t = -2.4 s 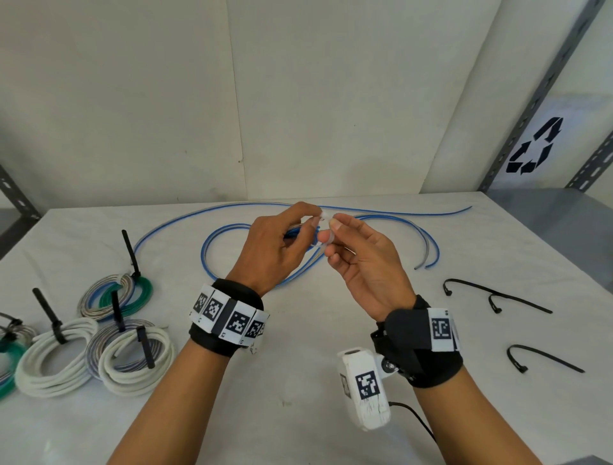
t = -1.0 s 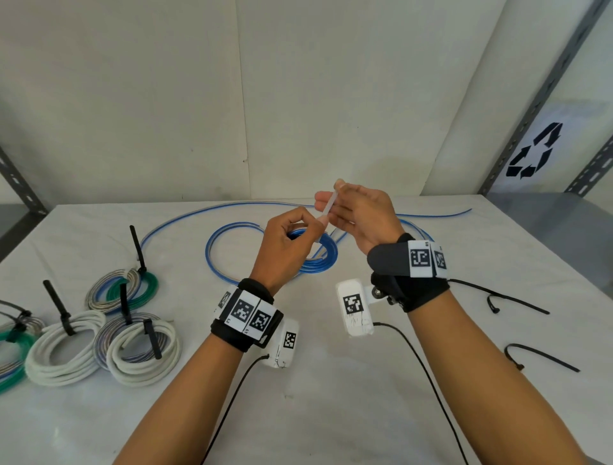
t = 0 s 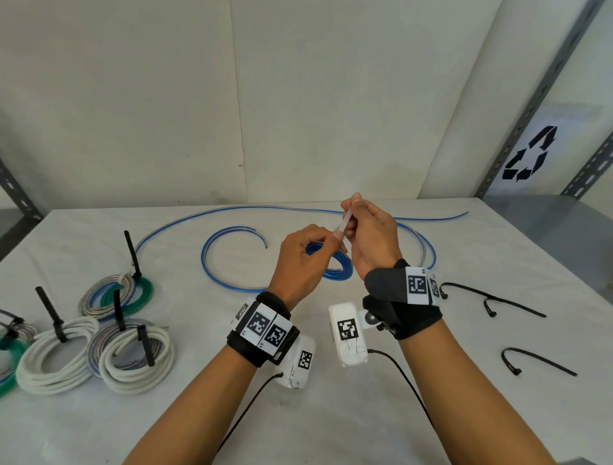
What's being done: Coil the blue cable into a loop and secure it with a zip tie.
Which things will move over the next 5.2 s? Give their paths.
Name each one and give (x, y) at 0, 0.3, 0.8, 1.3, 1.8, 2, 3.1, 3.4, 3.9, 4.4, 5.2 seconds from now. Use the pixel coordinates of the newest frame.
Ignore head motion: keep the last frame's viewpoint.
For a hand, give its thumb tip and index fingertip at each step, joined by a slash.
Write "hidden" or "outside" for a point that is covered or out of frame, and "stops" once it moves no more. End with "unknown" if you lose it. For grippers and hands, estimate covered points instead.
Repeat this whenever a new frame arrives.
coiled blue-grey cable: (331, 262) (324, 255) (224, 239) (162, 254) (129, 272) (127, 304) (151, 305) (159, 305) stops
white zip tie: (344, 222) (330, 210) (266, 203) (207, 209) (164, 239) (163, 269) hidden hidden hidden hidden hidden
blue-grey cable: hidden hidden hidden hidden hidden hidden (282, 223) (304, 179) (306, 124) (284, 143) (240, 184)
left hand: (336, 234)/(343, 251) (320, 229)/(331, 237) (242, 219)/(249, 210) (197, 213)/(218, 216) (154, 258)/(152, 257) (143, 276)/(142, 271) (276, 227)/(274, 224) (271, 175)/(271, 174) (256, 135)/(253, 136) (273, 138)/(270, 137) (257, 173)/(239, 167)
right hand: (356, 198)/(340, 207) (339, 183)/(325, 197) (281, 202)/(269, 219) (240, 209)/(240, 207) (180, 254)/(189, 253) (176, 283)/(188, 281) (291, 220)/(288, 220) (334, 213)/(334, 205) (335, 236)/(347, 217) (347, 174)/(349, 173) (344, 198)/(338, 170)

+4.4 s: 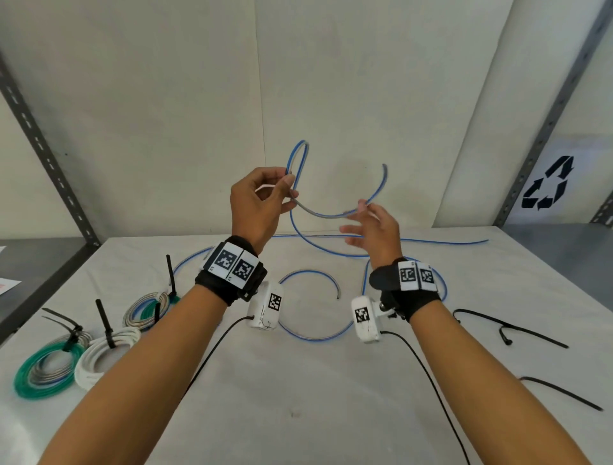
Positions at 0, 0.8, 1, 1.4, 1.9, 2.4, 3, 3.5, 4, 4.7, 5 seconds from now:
blue-grey cable: (298, 182) (262, 215) (269, 224) (279, 222) (309, 228) (305, 240) (305, 229) (301, 246) (288, 220) (295, 262) (290, 268)
left hand: (289, 178)/(287, 177) (276, 206)/(261, 201) (279, 215)/(277, 216) (270, 228)/(267, 221) (298, 244)/(306, 242) (294, 249)/(298, 250) (289, 232)/(297, 227) (288, 240)/(292, 238) (267, 214)/(275, 211) (286, 243)/(294, 242) (291, 238)/(282, 263)
right hand: (355, 206)/(358, 205) (352, 227)/(347, 203) (329, 227)/(329, 212) (327, 232)/(319, 223) (324, 236)/(311, 226) (311, 235)/(310, 233) (329, 217)/(325, 220) (318, 230)/(317, 233) (315, 228)/(317, 224) (306, 248)/(301, 242) (301, 249)/(295, 246)

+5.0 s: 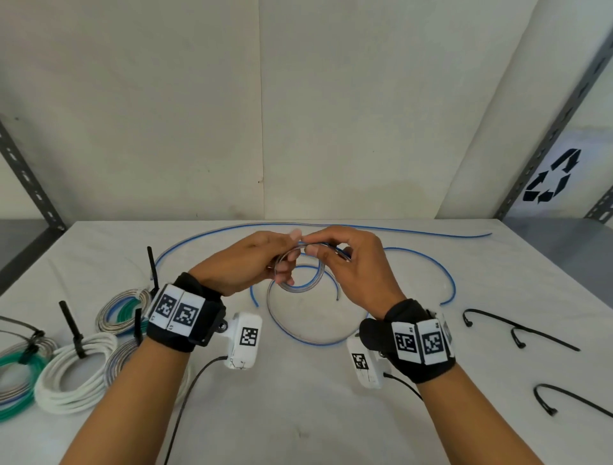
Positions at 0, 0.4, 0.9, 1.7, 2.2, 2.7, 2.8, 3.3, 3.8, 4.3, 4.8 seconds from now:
blue-grey cable: (300, 268) (290, 235) (302, 240) (301, 236) (306, 268) (287, 219) (286, 219) (297, 232) (290, 235) (293, 223) (300, 251)
left hand: (301, 233)/(290, 262) (278, 199)/(269, 222) (284, 205)/(296, 236) (279, 199)/(277, 230) (304, 223)/(297, 262) (257, 186)/(259, 216) (255, 186)/(259, 216) (271, 194)/(286, 230) (274, 196)/(263, 225) (261, 190)/(262, 223) (286, 241)/(292, 246)
right hand: (312, 246)/(305, 242) (326, 228)/(324, 228) (323, 231)/(321, 223) (328, 228)/(322, 224) (316, 249)/(304, 241) (326, 228)/(318, 218) (315, 231)/(311, 219) (322, 230)/(320, 221) (331, 229)/(325, 222) (314, 228)/(318, 209) (317, 246)/(316, 226)

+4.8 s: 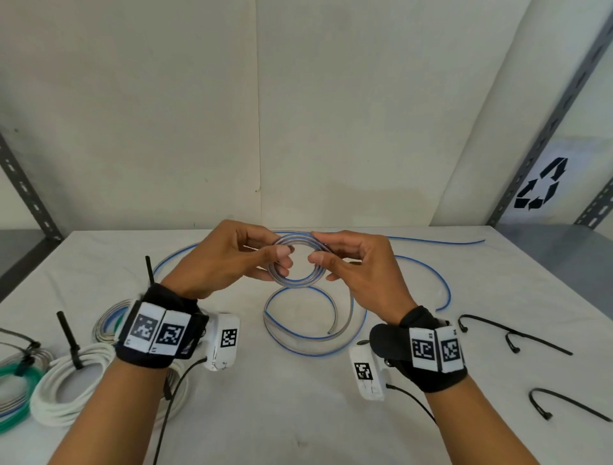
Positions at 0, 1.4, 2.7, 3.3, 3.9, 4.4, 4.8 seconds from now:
blue-grey cable: (298, 260) (293, 243) (284, 253) (287, 242) (304, 274) (277, 234) (297, 236)
left hand: (284, 250)/(289, 255) (276, 225)/(282, 230) (277, 213)/(263, 243) (261, 205)/(262, 236) (291, 238)/(290, 268) (253, 208)/(251, 230) (269, 218)/(286, 240)
right hand: (315, 255)/(312, 235) (318, 236)/(320, 228) (328, 236)/(323, 234) (305, 244)/(311, 229) (313, 254)/(302, 243) (303, 249)/(312, 240) (325, 235)/(327, 227)

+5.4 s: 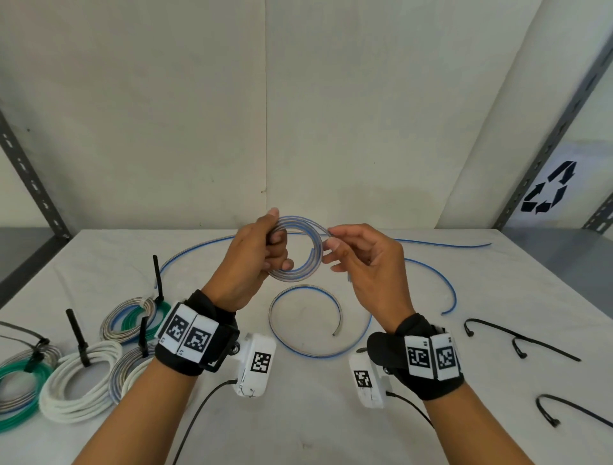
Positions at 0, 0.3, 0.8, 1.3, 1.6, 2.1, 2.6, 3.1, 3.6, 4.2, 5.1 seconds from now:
blue-grey cable: (294, 248) (285, 238) (289, 239) (286, 235) (294, 235) (312, 275) (302, 266) (298, 260) (322, 283) (397, 319) (290, 241)
black zip tie: (489, 324) (489, 324) (489, 324) (489, 324) (489, 324) (489, 324) (489, 324) (489, 324) (489, 324) (477, 323) (333, 212)
left hand: (274, 208)/(270, 237) (258, 201)/(259, 231) (260, 206)/(265, 235) (252, 205)/(262, 234) (263, 212)/(281, 235) (306, 231)/(302, 272) (292, 220)/(283, 252) (285, 219)/(280, 252) (319, 244)/(316, 273) (398, 282)/(395, 306) (274, 211)/(280, 234)
right hand: (332, 240)/(331, 235) (320, 245)/(321, 241) (320, 248)/(321, 247) (315, 248)/(318, 244) (315, 245)/(327, 244) (321, 251)/(314, 243) (316, 250)/(319, 241) (310, 257)/(316, 233) (334, 272)/(332, 253) (488, 331)/(494, 320) (331, 242)/(323, 229)

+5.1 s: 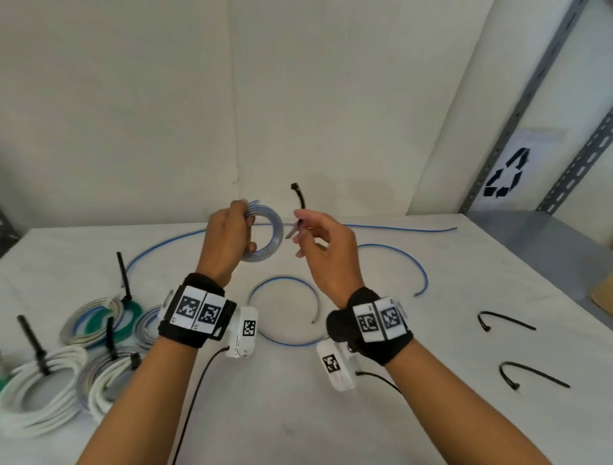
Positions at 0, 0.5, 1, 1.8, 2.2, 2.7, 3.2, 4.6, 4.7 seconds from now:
blue-grey cable: (260, 232) (271, 237) (271, 239) (278, 240) (290, 252) (314, 279) (314, 278) (322, 265) (326, 272)
black zip tie: (301, 199) (283, 229) (284, 221) (296, 235) (300, 237) (327, 248) (324, 243) (348, 226) (351, 229)
left hand: (242, 202)/(249, 225) (261, 205)/(265, 226) (270, 203)/(271, 215) (283, 214)/(285, 225) (295, 223)/(296, 234) (321, 248)/(312, 264) (319, 241)/(309, 262) (331, 247)/(339, 257) (338, 252)/(344, 263)
right hand: (301, 230)/(293, 218) (290, 237)/(284, 233) (303, 219)/(280, 245) (303, 222)/(300, 257) (313, 219)/(306, 237) (338, 225)/(334, 231) (328, 221)/(317, 234) (361, 203)/(342, 213) (363, 205)/(345, 216)

